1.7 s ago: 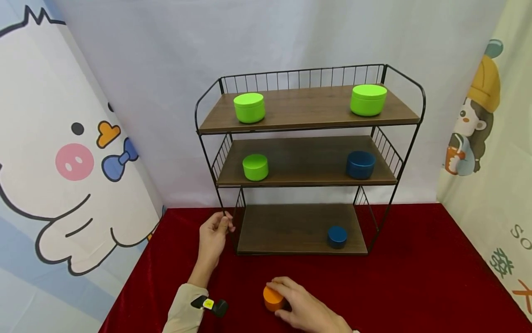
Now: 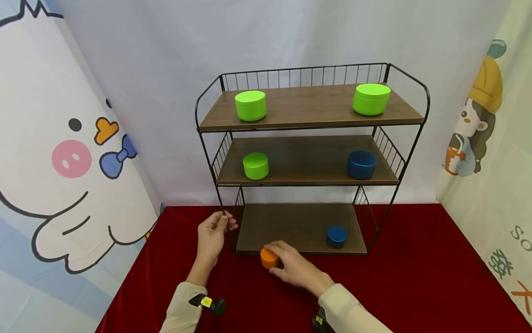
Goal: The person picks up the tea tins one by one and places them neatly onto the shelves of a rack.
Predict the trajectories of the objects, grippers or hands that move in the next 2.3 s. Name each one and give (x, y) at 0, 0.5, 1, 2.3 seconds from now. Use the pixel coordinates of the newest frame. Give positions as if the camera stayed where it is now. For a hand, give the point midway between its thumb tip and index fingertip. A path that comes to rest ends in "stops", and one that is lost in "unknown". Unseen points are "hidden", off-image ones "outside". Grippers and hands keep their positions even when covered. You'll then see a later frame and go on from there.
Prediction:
small orange tea tin: (269, 257) (266, 251) (266, 244) (260, 240)
right hand: (263, 252) (260, 246) (260, 240) (256, 236)

